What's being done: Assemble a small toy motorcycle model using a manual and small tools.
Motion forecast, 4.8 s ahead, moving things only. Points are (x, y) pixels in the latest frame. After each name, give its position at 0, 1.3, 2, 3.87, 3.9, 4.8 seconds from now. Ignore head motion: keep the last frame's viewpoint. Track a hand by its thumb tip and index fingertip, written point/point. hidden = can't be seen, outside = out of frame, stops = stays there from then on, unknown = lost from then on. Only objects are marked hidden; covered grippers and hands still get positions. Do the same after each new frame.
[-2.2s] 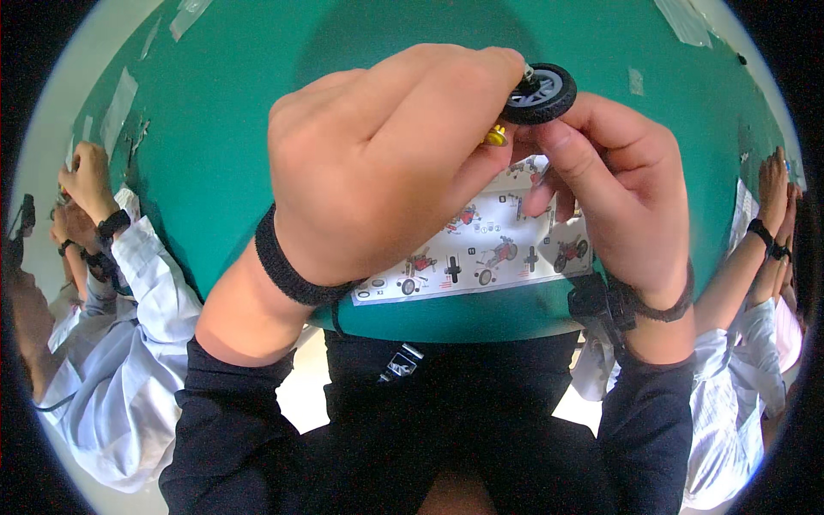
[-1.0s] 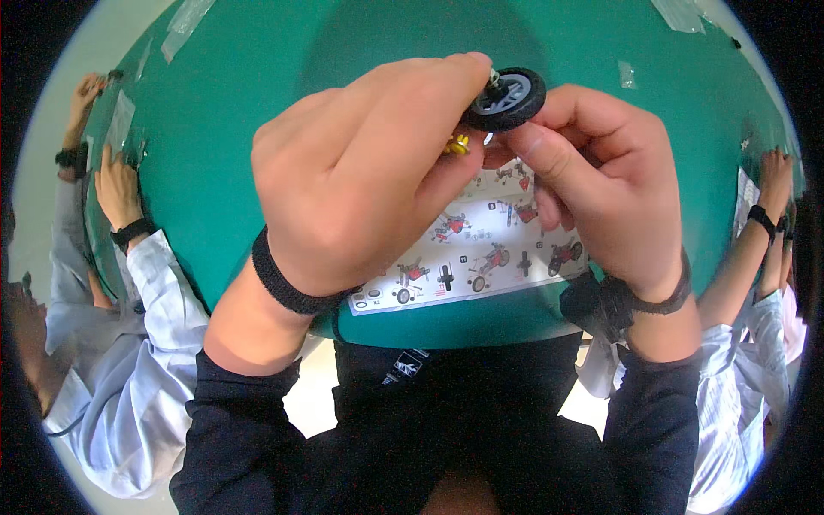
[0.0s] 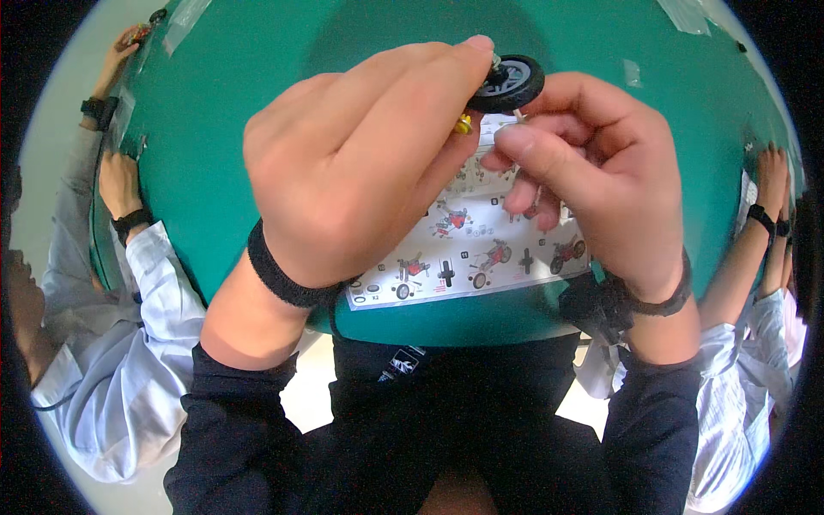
red toy motorcycle model: (489, 95) (490, 107) (502, 89) (528, 120) (530, 123) (479, 59)
silver L-shaped hex key: (519, 116) hidden hidden hidden hidden (523, 95)
left hand: (438, 110)/(475, 57) (435, 136)/(461, 80) (458, 117)/(477, 61) (432, 119)/(497, 49) (434, 121)/(502, 53) (448, 74)/(465, 14)
right hand: (521, 127)/(499, 118) (510, 127)/(483, 133) (507, 119)/(481, 125) (566, 147)/(527, 181) (581, 155)/(540, 196) (542, 125)/(505, 76)

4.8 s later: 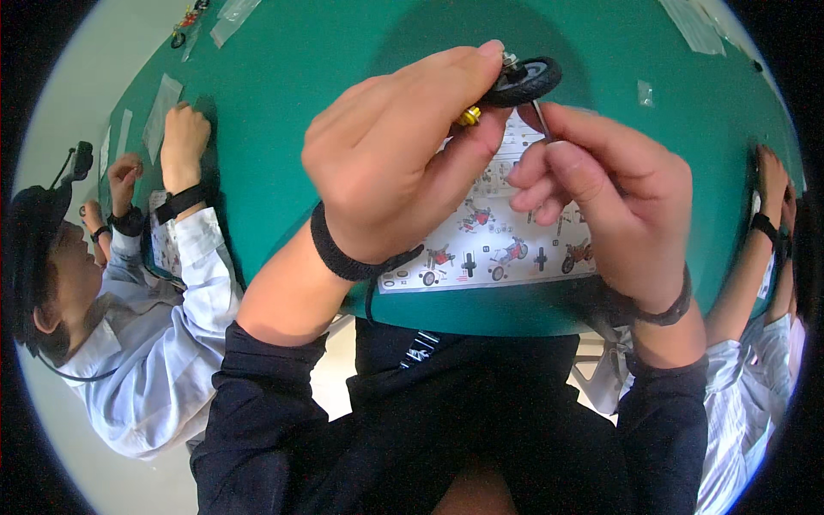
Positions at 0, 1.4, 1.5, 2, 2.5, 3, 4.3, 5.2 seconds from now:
red toy motorcycle model: (502, 93) (602, 76) (605, 77) (597, 78) (566, 109) (555, 126) (551, 149) (562, 164)
small silver wrench: hidden (601, 207) (601, 206) (560, 150) (484, 75) (501, 81) (527, 143) (534, 160)
silver L-shaped hex key: (542, 122) (649, 78) (650, 81) (644, 86) (616, 120) hidden hidden hidden
left hand: (478, 103)/(488, 55) (565, 206)/(567, 187) (573, 197)/(576, 177) (527, 203)/(533, 193) (489, 98)/(473, 26) (497, 100)/(516, 103) (516, 143)/(500, 150) (517, 160)/(502, 164)
right hand: (557, 150)/(527, 104) (663, 84)/(648, 101) (663, 84)/(650, 104) (655, 86)/(641, 110) (625, 112)/(609, 140) (611, 134)/(601, 157) (605, 149)/(595, 162) (613, 165)/(603, 179)

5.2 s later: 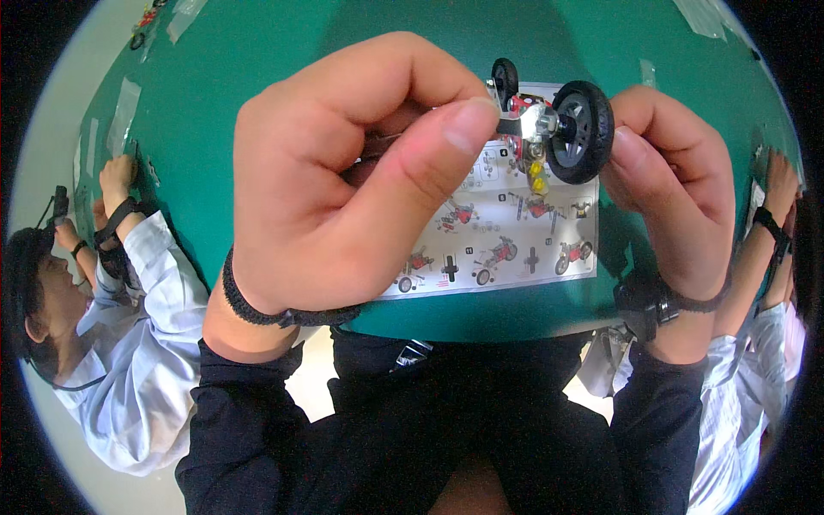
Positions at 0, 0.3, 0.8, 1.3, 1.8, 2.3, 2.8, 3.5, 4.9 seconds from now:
red toy motorcycle model: (548, 131) (548, 133) (541, 130) (525, 144) (543, 176) (541, 173) (539, 178) (527, 202) (564, 167)
small silver wrench: (509, 126) (507, 127) (509, 115) (484, 104) (530, 147) (522, 145) (522, 150) (518, 181) (537, 127)
left hand: (482, 125)/(463, 133) (477, 122)/(460, 129) (469, 128)/(456, 139) (444, 77)/(426, 97) (516, 137)/(468, 163) (493, 132)/(450, 160) (488, 144)/(448, 158) (504, 158)/(451, 163) (499, 127)/(542, 109)
right hand: (618, 135)/(601, 154) (615, 137)/(596, 152) (604, 139)/(583, 146) (609, 131)/(589, 159) (625, 154)/(561, 138) (624, 156)/(552, 136) (615, 158)/(560, 156) (602, 187)/(552, 185) (758, 149)/(633, 44)

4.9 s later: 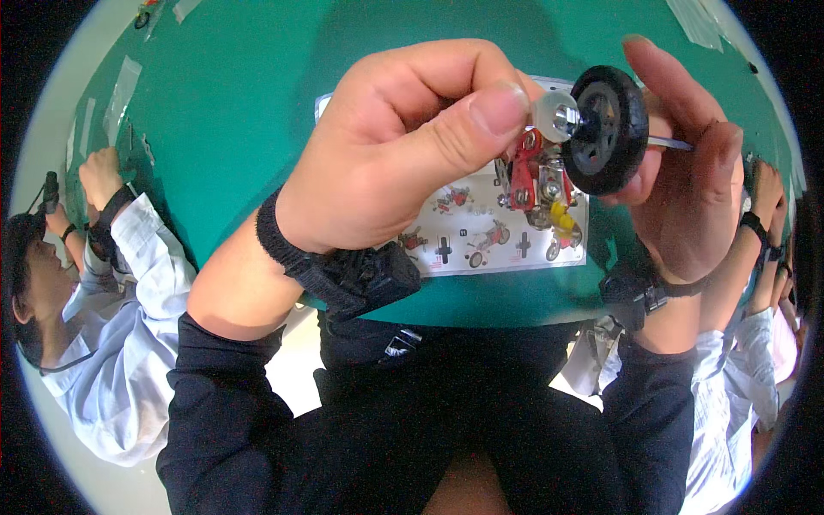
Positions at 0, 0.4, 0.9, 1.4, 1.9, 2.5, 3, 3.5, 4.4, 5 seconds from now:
red toy motorcycle model: (559, 154) (557, 144) (555, 148) (546, 131) (544, 126) (541, 157) (564, 202) (544, 162) (574, 238) (557, 147)
small silver wrench: (537, 115) (536, 102) (541, 105) (527, 83) (528, 82) (519, 120) (545, 178) (512, 132) (559, 221) (532, 115)
silver L-shaped hex key: (668, 143) (658, 137) (662, 148) (632, 123) hidden hidden hidden hidden hidden hidden
left hand: (506, 109)/(540, 101) (504, 95)/(542, 101) (515, 93)/(493, 137) (496, 83)/(482, 132) (495, 81)/(476, 129) (505, 117)/(466, 156) (543, 178)/(494, 200) (498, 127)/(457, 154) (531, 234)/(482, 224) (512, 114)/(468, 137)
right hand: (739, 142)/(625, 49) (709, 146)/(691, 75) (635, 144)/(651, 99) (633, 115)/(637, 81) (629, 108)/(622, 83) (621, 125)/(617, 95) (619, 168)/(638, 154) (607, 140)/(617, 105) (643, 209)/(655, 200) (612, 126)/(628, 108)

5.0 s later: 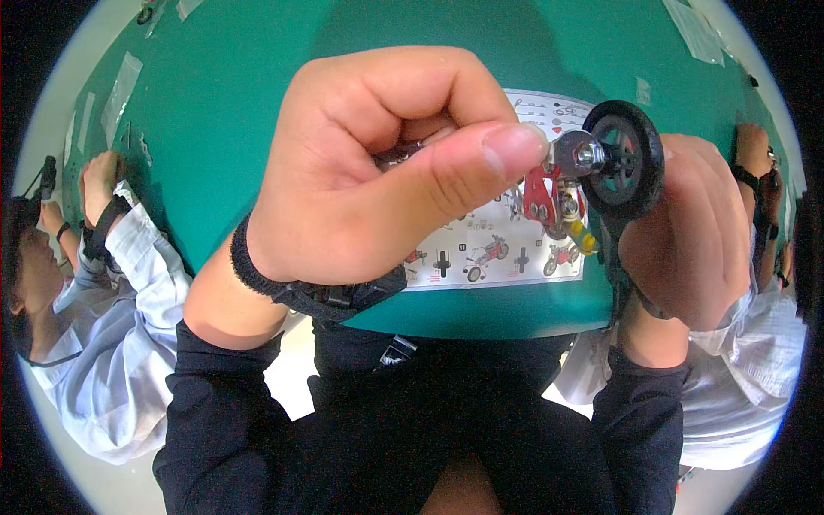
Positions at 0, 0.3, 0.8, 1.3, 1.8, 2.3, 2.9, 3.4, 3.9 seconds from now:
red toy motorcycle model: (577, 185) (580, 178) (567, 186) (578, 212) (573, 232) (566, 228) (552, 193) (544, 192) (547, 176)
small silver wrench: (555, 154) (568, 145) (555, 151) (561, 176) (567, 202) (556, 200) (539, 171) (532, 160) hidden
left hand: (533, 157)/(479, 169) (538, 147)/(495, 164) (521, 147)/(477, 179) (535, 173)/(475, 199) (542, 197)/(491, 218) (528, 196)/(477, 207) (502, 181)/(453, 167) (496, 172)/(474, 137) (548, 160)/(529, 132)
right hand: (635, 156)/(657, 144) (626, 175)/(648, 145) (615, 164)/(634, 161) (609, 191)/(644, 183) (599, 226)/(636, 212) (616, 239)/(617, 205) (627, 169)/(592, 188) (625, 173)/(576, 197) (625, 164)/(597, 196)

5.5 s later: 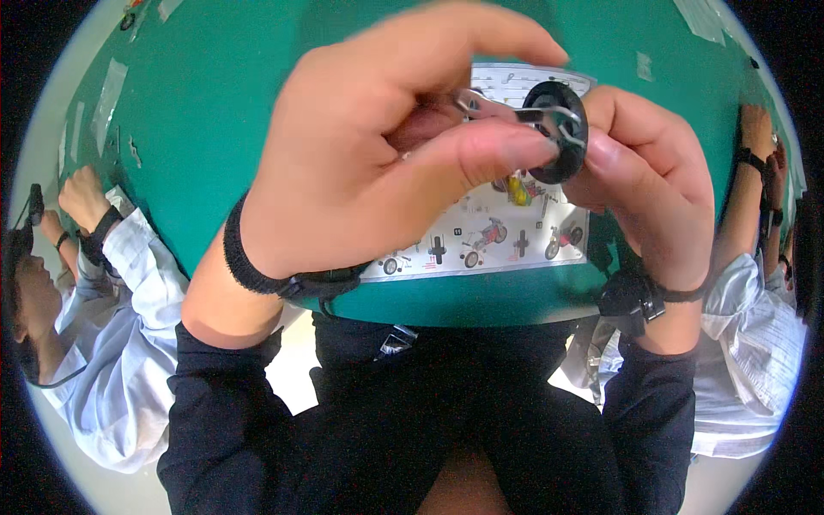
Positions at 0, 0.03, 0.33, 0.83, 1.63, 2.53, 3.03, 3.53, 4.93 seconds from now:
red toy motorcycle model: (536, 154) (537, 156) (538, 168) (531, 144) (492, 146) (476, 159) (474, 130) (476, 138) (439, 198)
small silver wrench: (521, 115) (527, 113) (538, 154) (523, 110) (482, 42) (471, 37) (463, 45) (475, 77) (461, 71)
silver L-shaped hex key: hidden hidden hidden hidden (643, 114) (561, 141) (576, 129) (568, 131) (560, 200)
left hand: (506, 138)/(524, 81) (528, 146)/(550, 84) (515, 165)/(551, 108) (520, 137)/(506, 68) (490, 98)/(486, 83) (481, 110)/(485, 79) (467, 85)/(472, 60) (472, 94)/(485, 76) (459, 130)/(483, 114)
right hand: (598, 140)/(576, 159) (599, 141)/(576, 161) (595, 155)/(578, 175) (589, 121)/(565, 172) (664, 138)/(590, 86) (620, 323)/(548, 178) (630, 181)/(553, 70) (611, 149)/(578, 128) (553, 304)/(608, 196)

